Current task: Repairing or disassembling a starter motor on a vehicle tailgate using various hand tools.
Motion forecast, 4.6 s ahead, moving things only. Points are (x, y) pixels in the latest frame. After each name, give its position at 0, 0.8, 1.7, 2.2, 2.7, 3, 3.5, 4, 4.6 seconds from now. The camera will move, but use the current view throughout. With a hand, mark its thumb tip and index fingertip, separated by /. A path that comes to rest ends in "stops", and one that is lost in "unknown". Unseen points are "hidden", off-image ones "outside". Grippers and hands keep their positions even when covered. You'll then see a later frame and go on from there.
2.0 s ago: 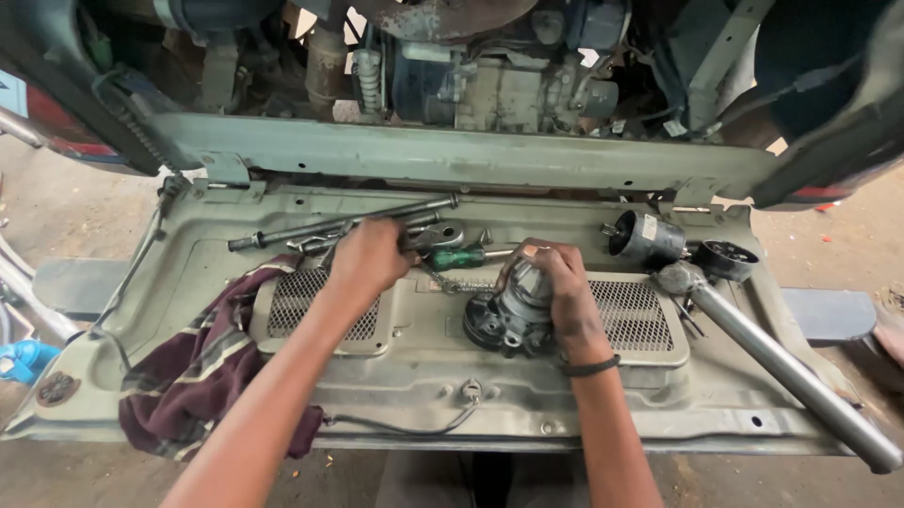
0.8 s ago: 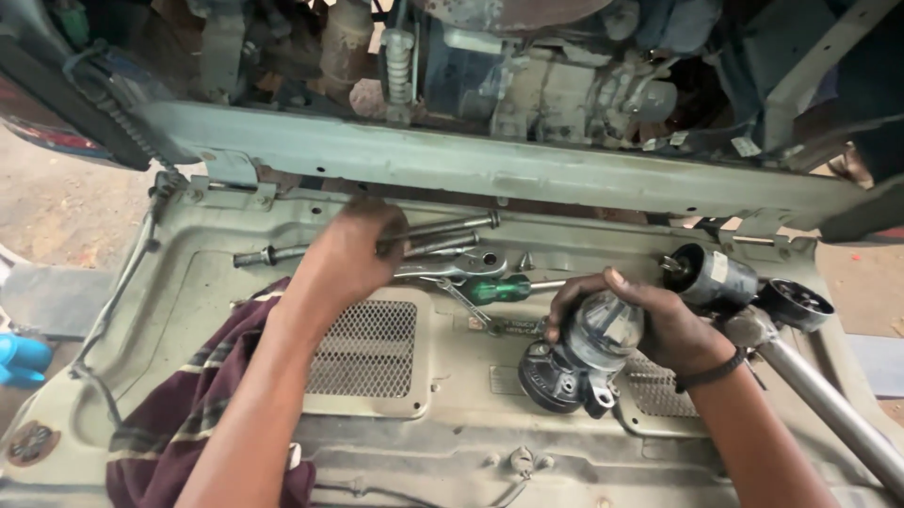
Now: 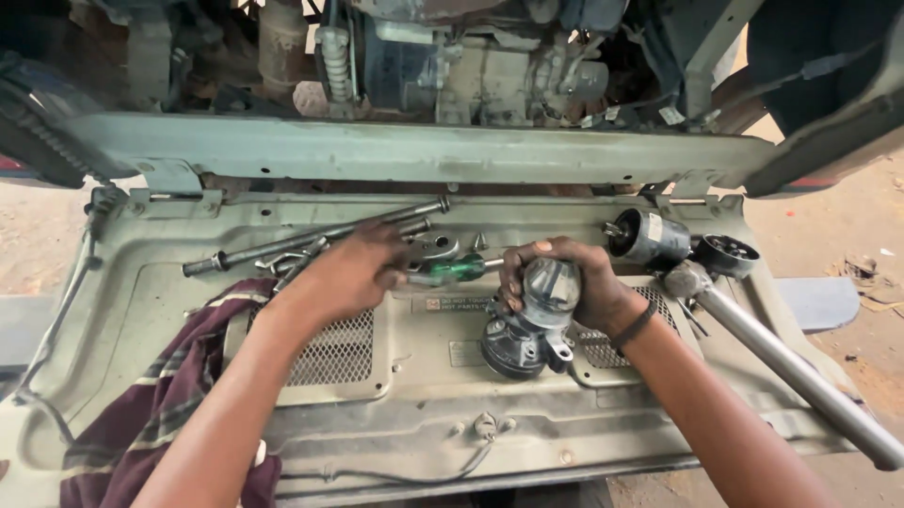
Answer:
small open-end wrench: (418, 279) (463, 301) (467, 307) (470, 325) (474, 333) (462, 294) (467, 320) (477, 323) (481, 310)
left hand: (401, 280)/(414, 254) (458, 289)/(459, 289) (462, 298)/(461, 291) (470, 327)/(458, 320) (476, 342)/(462, 335) (456, 286)/(448, 293) (486, 327)/(478, 338) (496, 331)/(483, 336) (499, 314)/(473, 305)

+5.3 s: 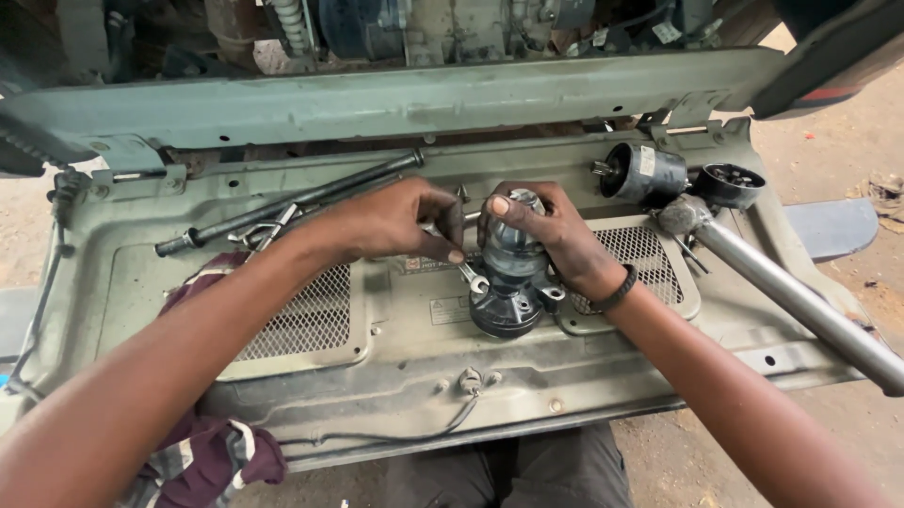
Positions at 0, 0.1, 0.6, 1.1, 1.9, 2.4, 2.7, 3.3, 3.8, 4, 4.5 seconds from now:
small open-end wrench: (456, 260) (461, 260) (459, 244) (473, 240) (465, 247) (473, 246) (468, 248) (467, 251) (477, 238) (475, 247) (468, 261)
left hand: (459, 267)/(459, 252) (463, 265)/(460, 251) (464, 257)/(470, 225) (471, 242)/(491, 196) (457, 227)/(465, 217) (466, 216)/(473, 223) (469, 216)/(467, 226) (455, 226)/(460, 226) (471, 211)/(476, 219) (468, 220)/(477, 228) (453, 240)/(460, 236)
right hand: (499, 207)/(489, 215) (501, 202)/(488, 213) (514, 181)/(497, 213) (516, 170)/(498, 208) (500, 196)/(501, 185) (494, 199)/(492, 198) (493, 196)/(490, 201) (497, 197)/(500, 203) (496, 190)/(489, 190) (494, 196)/(493, 190) (494, 203)/(507, 207)

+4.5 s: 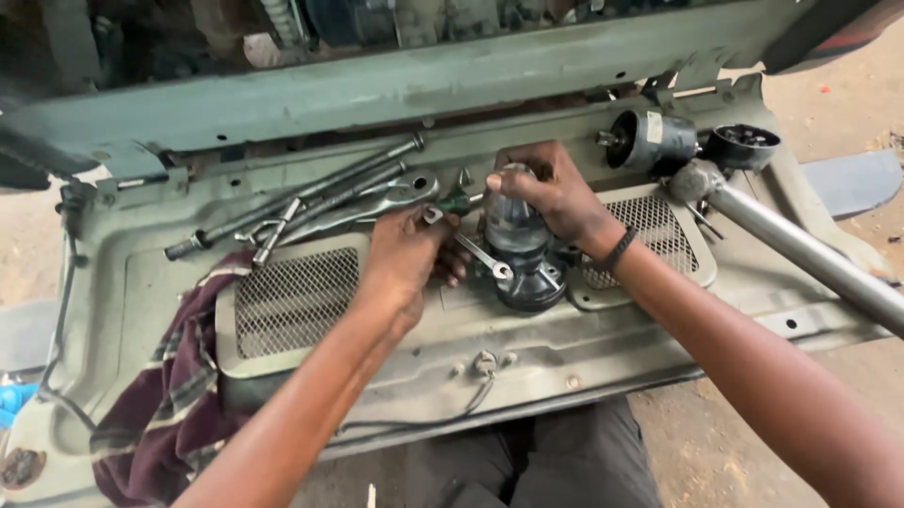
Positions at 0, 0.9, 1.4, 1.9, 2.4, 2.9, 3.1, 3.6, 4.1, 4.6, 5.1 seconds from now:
small open-end wrench: (469, 246) (459, 284) (471, 289) (495, 311) (482, 303) (492, 292) (484, 325) (488, 289) (482, 298) (484, 302) (499, 304)
left hand: (452, 225)/(459, 220) (437, 291)/(447, 287) (451, 291)/(458, 292) (495, 308)/(506, 325) (486, 305)/(490, 312) (442, 267)/(515, 302) (494, 302)/(505, 304) (483, 297)/(496, 294) (486, 295)/(476, 277) (476, 320)/(480, 297) (488, 332)/(487, 302)
right hand: (492, 184)/(505, 188) (503, 175)/(490, 179) (506, 170)/(495, 174) (508, 171)/(496, 170) (513, 172)/(497, 171) (510, 175)/(498, 192) (508, 176)/(494, 188) (512, 178)/(495, 195) (497, 186)/(491, 190) (503, 233)/(488, 201) (500, 227)/(503, 211)

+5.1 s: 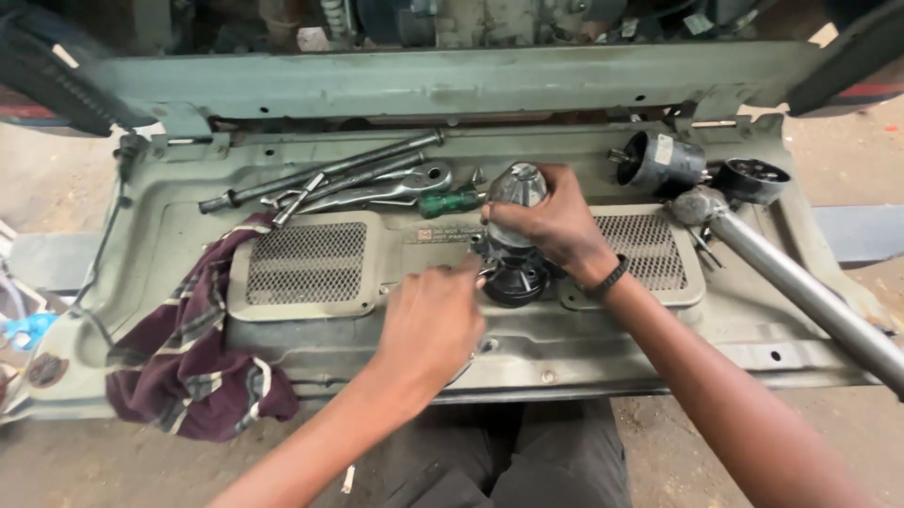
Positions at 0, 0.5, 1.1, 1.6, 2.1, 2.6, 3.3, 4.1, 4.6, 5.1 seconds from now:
small open-end wrench: (477, 279) (431, 267) (463, 249) (462, 269) (456, 247) (469, 241) (460, 248) (463, 238) (422, 281) (436, 223)
left hand: (463, 304)/(467, 277) (438, 271)/(431, 261) (463, 245)/(459, 249) (462, 261)/(472, 282) (449, 242)/(448, 241) (465, 240)/(454, 239) (457, 246)/(450, 243) (463, 231)/(462, 208) (451, 260)/(438, 265) (442, 213)/(434, 208)
right hand: (487, 210)/(493, 197) (493, 206)/(499, 193) (487, 209)/(494, 195) (482, 206)/(488, 194) (480, 209)/(484, 192) (483, 208)/(480, 187) (483, 214)/(481, 195) (510, 185)/(498, 171) (524, 176)/(515, 162) (522, 176)/(510, 170)

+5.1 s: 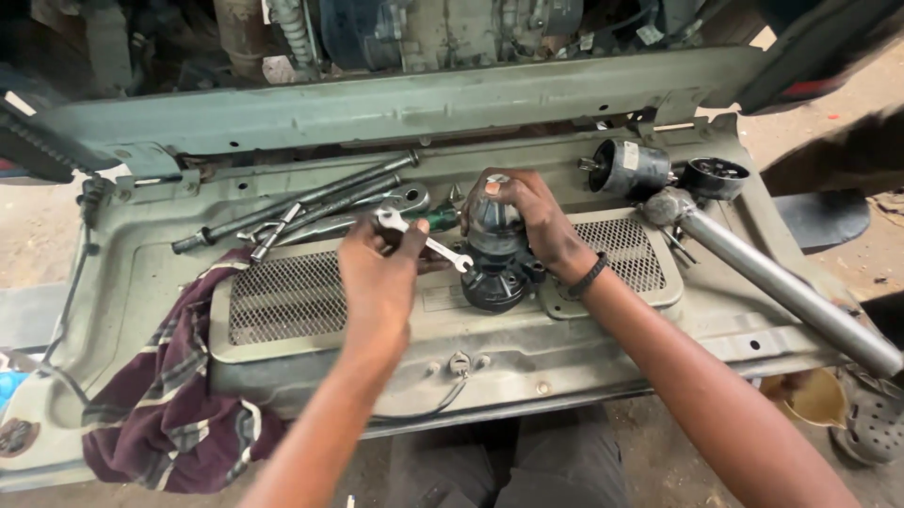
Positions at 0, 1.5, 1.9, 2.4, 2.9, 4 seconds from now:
small open-end wrench: (425, 241) (449, 286) (432, 280) (438, 268) (442, 274) (459, 271)
left hand: (431, 231)/(422, 227) (457, 289)/(447, 317) (433, 285)/(432, 301) (436, 269)/(435, 275) (442, 274)/(441, 283) (462, 266)/(457, 261)
right hand: (506, 191)/(493, 186) (500, 186)/(483, 194) (499, 185)/(490, 202) (503, 185)/(488, 199) (502, 188)/(491, 190) (509, 189)/(493, 211)

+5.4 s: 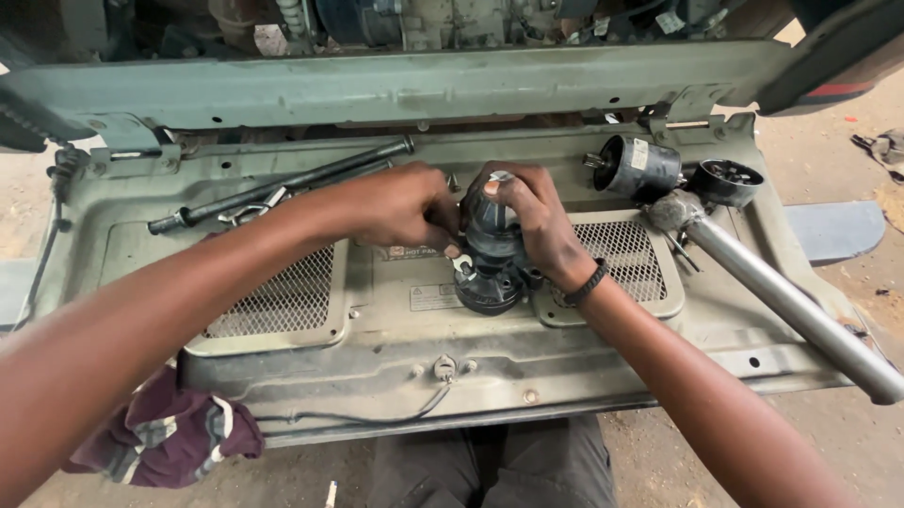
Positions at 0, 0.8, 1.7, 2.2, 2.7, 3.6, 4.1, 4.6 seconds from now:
small open-end wrench: (453, 253) (423, 221) (443, 222) (447, 227) (432, 234) (449, 306) (452, 294) (439, 251)
left hand: (448, 255)/(452, 239) (416, 232)/(419, 229) (450, 216)/(446, 205) (456, 221)/(457, 208) (435, 227)/(436, 223) (456, 287)/(454, 315) (444, 302)/(450, 319) (438, 253)/(425, 243)
right hand: (503, 188)/(497, 174) (504, 187)/(489, 185) (504, 191)/(495, 179) (504, 191)/(498, 178) (508, 183)/(500, 170) (499, 184)/(484, 207) (506, 195)/(493, 190) (500, 191)/(495, 179)

